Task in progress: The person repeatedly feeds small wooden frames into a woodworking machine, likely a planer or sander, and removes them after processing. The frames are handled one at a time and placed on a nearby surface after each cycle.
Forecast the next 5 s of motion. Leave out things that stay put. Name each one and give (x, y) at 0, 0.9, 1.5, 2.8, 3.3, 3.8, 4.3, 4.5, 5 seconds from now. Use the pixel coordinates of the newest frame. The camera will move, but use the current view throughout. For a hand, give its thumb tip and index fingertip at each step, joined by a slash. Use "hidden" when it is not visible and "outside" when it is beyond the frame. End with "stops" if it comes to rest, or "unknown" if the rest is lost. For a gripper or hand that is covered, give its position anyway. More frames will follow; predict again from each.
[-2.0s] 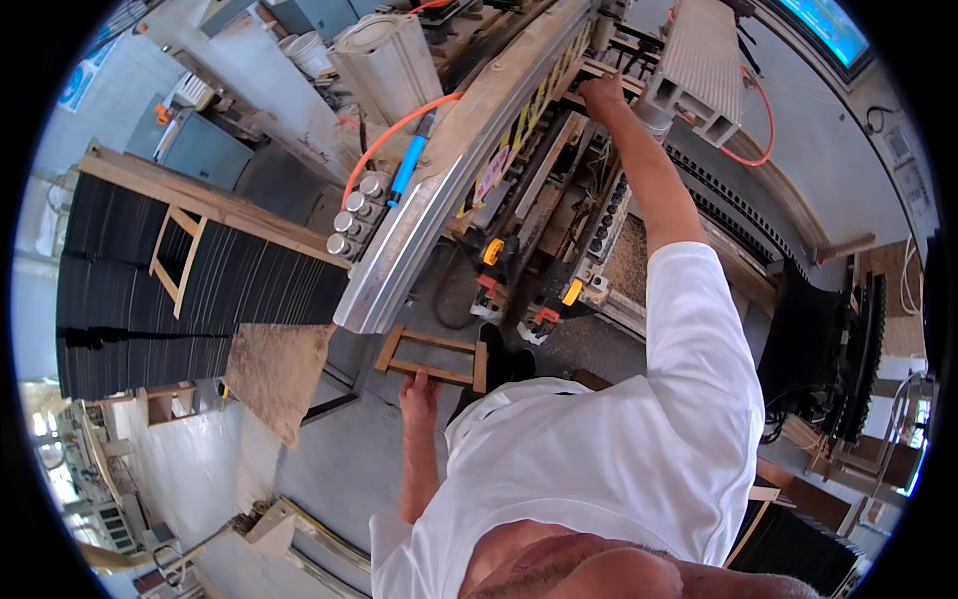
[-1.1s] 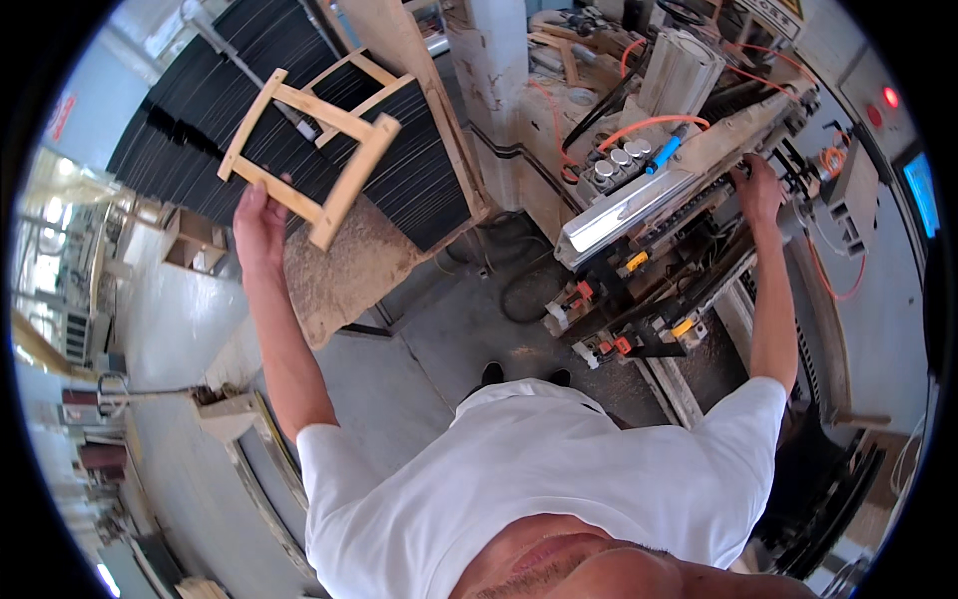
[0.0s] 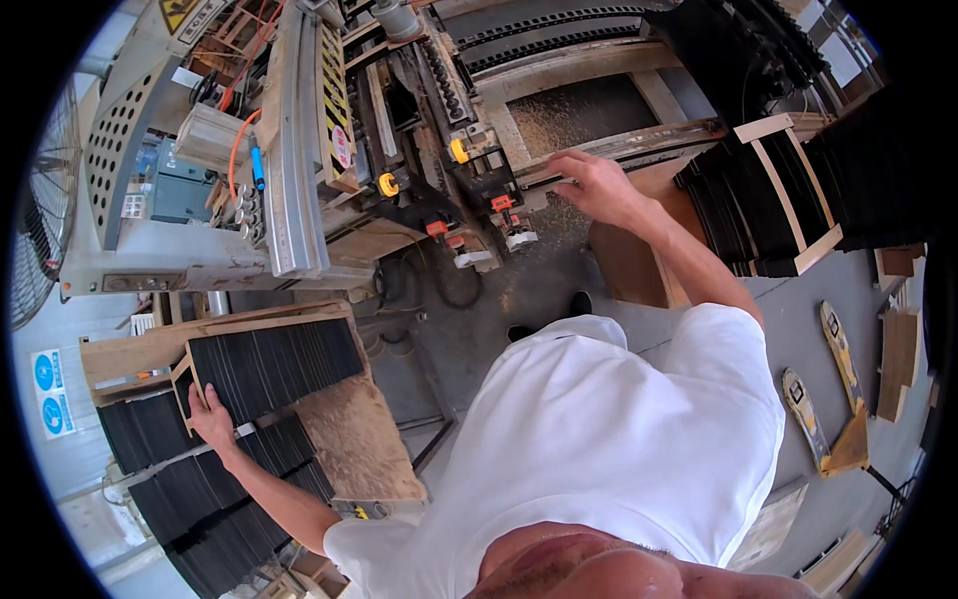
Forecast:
small wooden frame: (380, 43) (380, 43) (380, 48) (415, 138) (434, 227) (415, 303) (421, 304) (431, 300) (442, 299)
small wooden frame: (789, 192) (792, 188) (723, 115) (402, 82) (382, 70) (383, 40) (378, 39) (372, 48) (369, 39)
left hand: (206, 386)/(196, 383) (411, 135)/(416, 135) (368, 61)/(389, 68) (411, 164)/(411, 159) (428, 272)/(426, 261) (403, 335)/(406, 328) (418, 330)/(416, 325) (427, 326)/(427, 322) (443, 320)/(441, 317)
right hand: (561, 188)/(556, 171) (777, 208)/(783, 194) (726, 167)/(722, 141) (414, 96)/(406, 86) (387, 86)/(377, 80) (375, 57)/(368, 54) (376, 57)/(366, 53) (375, 64)/(362, 64) (371, 57)/(363, 60)

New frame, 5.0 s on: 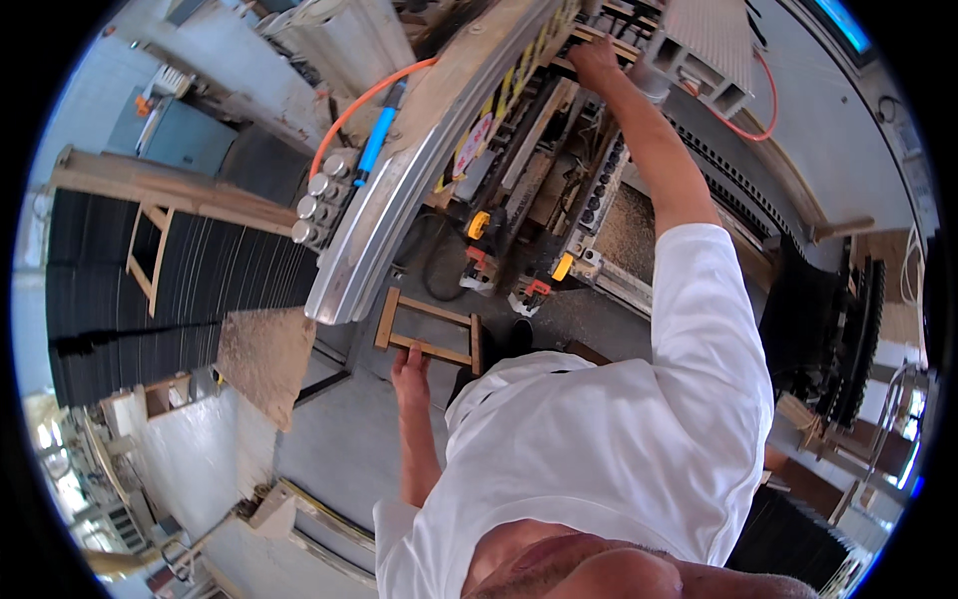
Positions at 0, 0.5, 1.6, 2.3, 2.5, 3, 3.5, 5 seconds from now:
small wooden frame: (430, 331) (408, 331) (168, 211) (142, 253) stops
small wooden frame: (600, 54) (593, 52) (602, 64) (602, 64) (602, 64) (602, 64) (602, 64) (548, 189)
small wooden frame: (717, 517) (717, 517) (717, 517) (717, 517) (717, 517) (718, 520) (748, 479) (587, 139)
left hand: (415, 346)/(415, 339) (397, 351)/(399, 343) (134, 254)/(144, 257) (360, 344)/(373, 342) (480, 370)/(488, 367) (511, 284)/(518, 280) (561, 105)/(565, 113) (538, 201)/(542, 189)
right hand: (583, 69)/(574, 62) (588, 76)/(582, 56) (522, 249)/(524, 231) (576, 376)/(588, 360) (679, 446)/(696, 439) (695, 520)/(705, 521) (704, 504)/(720, 502) (585, 167)/(587, 153)

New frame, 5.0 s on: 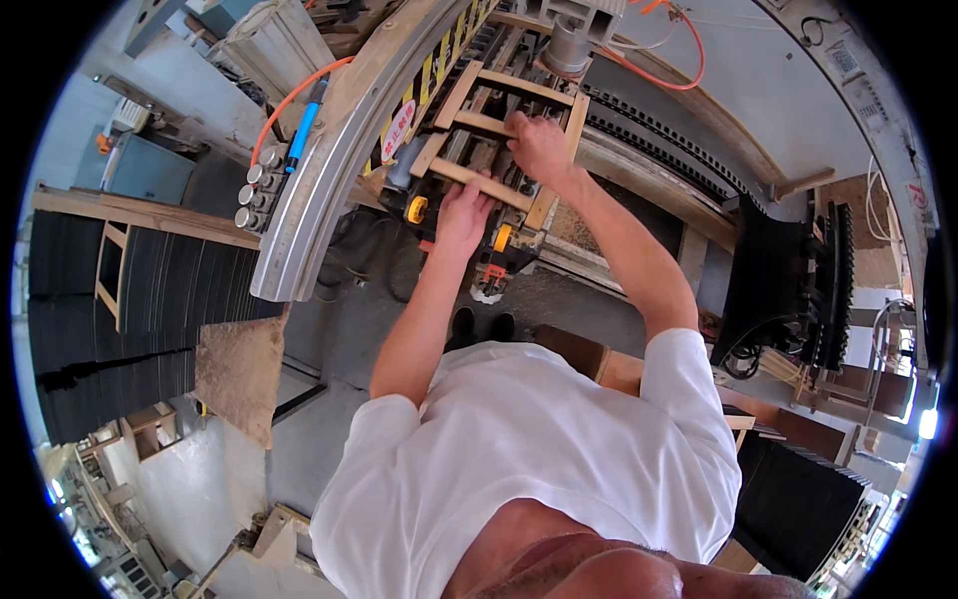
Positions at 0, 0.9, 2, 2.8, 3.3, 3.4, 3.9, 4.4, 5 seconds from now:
small wooden frame: (479, 165) (378, 309) (408, 295) (399, 323) (370, 320) (354, 327) (158, 387) (118, 257) (108, 274)
small wooden frame: (512, 114) (530, 49) (522, 46) (512, 44) (529, 41) (527, 39) (512, 43) (524, 57) (524, 57)
left hand: (474, 180)/(478, 169) (367, 333)/(369, 321) (398, 314)/(399, 307) (394, 337)/(391, 332) (373, 343)/(367, 334) (357, 353)/(350, 341) (162, 435)/(153, 417) (104, 289)/(110, 283) (140, 300)/(125, 302)
right hand: (515, 142)/(516, 128) (524, 67)/(519, 59) (516, 61)/(508, 45) (514, 57)/(496, 45) (519, 63)/(499, 42) (518, 64)/(500, 43) (470, 65)/(476, 48) (424, 284)/(423, 265) (458, 329)/(459, 310)

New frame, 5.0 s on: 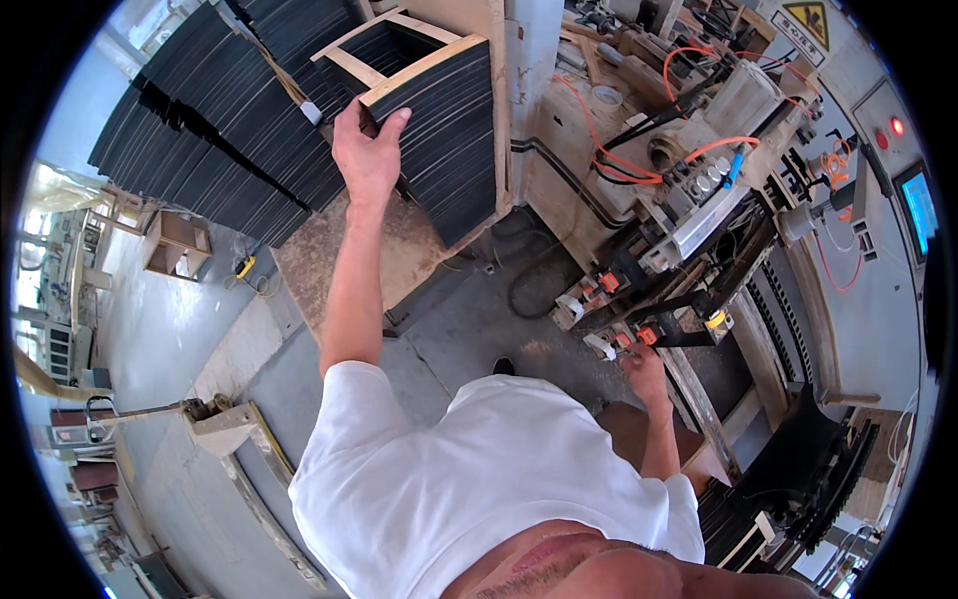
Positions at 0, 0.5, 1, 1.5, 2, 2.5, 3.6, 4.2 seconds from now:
small wooden frame: (395, 55) (418, 52) stops
small wooden frame: (760, 211) (760, 211) (760, 211) (760, 211) (757, 203) (740, 255) (647, 309) (593, 309)
small wooden frame: (747, 544) (747, 544) (740, 554) (744, 550) (787, 428) (764, 255) (754, 210) (766, 189)
left hand: (403, 114)/(371, 100) (406, 109)/(364, 103) (655, 328)/(655, 317) (746, 219)/(739, 221) (748, 193)/(738, 198) (720, 269)/(723, 263) (607, 318)/(608, 307) (550, 308)/(550, 301)
right hand: (624, 364)/(631, 350) (649, 401)/(657, 386) (745, 521)/(758, 521) (719, 567)/(729, 565) (764, 464)/(775, 456) (753, 288)/(757, 281) (745, 215)/(744, 204) (752, 191)/(752, 180)

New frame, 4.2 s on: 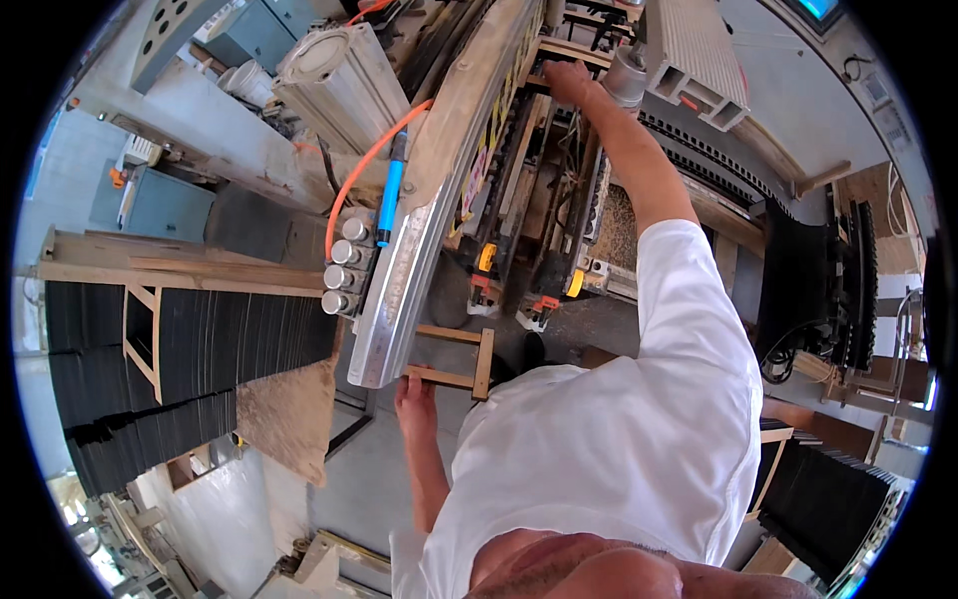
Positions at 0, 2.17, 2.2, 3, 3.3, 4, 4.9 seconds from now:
small wooden frame: (445, 358) (145, 457) (138, 445) (140, 337) stops
small wooden frame: (769, 472) (769, 472) (769, 472) (769, 472) (769, 472) (761, 468) (742, 362)
left hand: (415, 376)/(415, 365) (144, 468)/(137, 448) (137, 454)/(132, 436) (173, 394)/(181, 377) (394, 393)/(411, 398) (527, 262)/(534, 267) (554, 82)/(551, 95)
right hand: (557, 83)/(549, 72) (508, 232)/(502, 204) (507, 253)/(501, 226) (567, 383)/(573, 364) (688, 425)/(703, 415) (746, 487)/(756, 483) (717, 415)/(728, 404)

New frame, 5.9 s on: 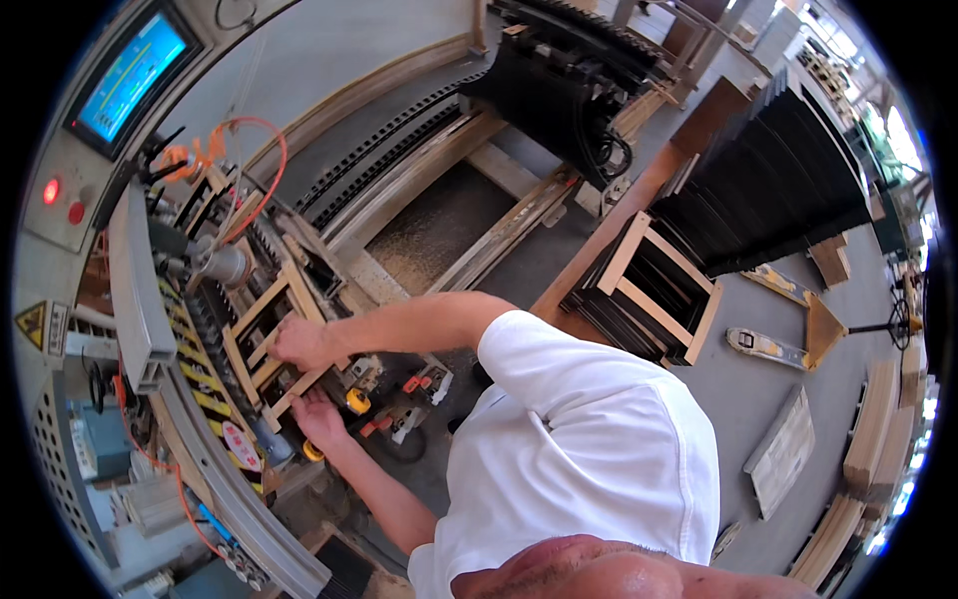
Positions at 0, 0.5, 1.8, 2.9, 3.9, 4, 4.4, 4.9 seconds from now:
small wooden frame: (296, 374) (365, 479) (387, 494) (394, 521) outside outside outside outside
small wooden frame: (274, 329) (249, 320) (218, 277) (214, 278) (212, 296) stops
left hand: (290, 398)/(292, 380) (379, 502)/(370, 487) (399, 507)/(398, 502) (401, 519)/(400, 513) outside outside outside outside
right hand: (299, 360)/(287, 348) (275, 324)/(265, 322) (230, 293)/(225, 298) (228, 283)/(220, 286) (339, 426)/(332, 419) (369, 429)/(363, 423) (397, 476)/(390, 471) (470, 438)/(464, 432)

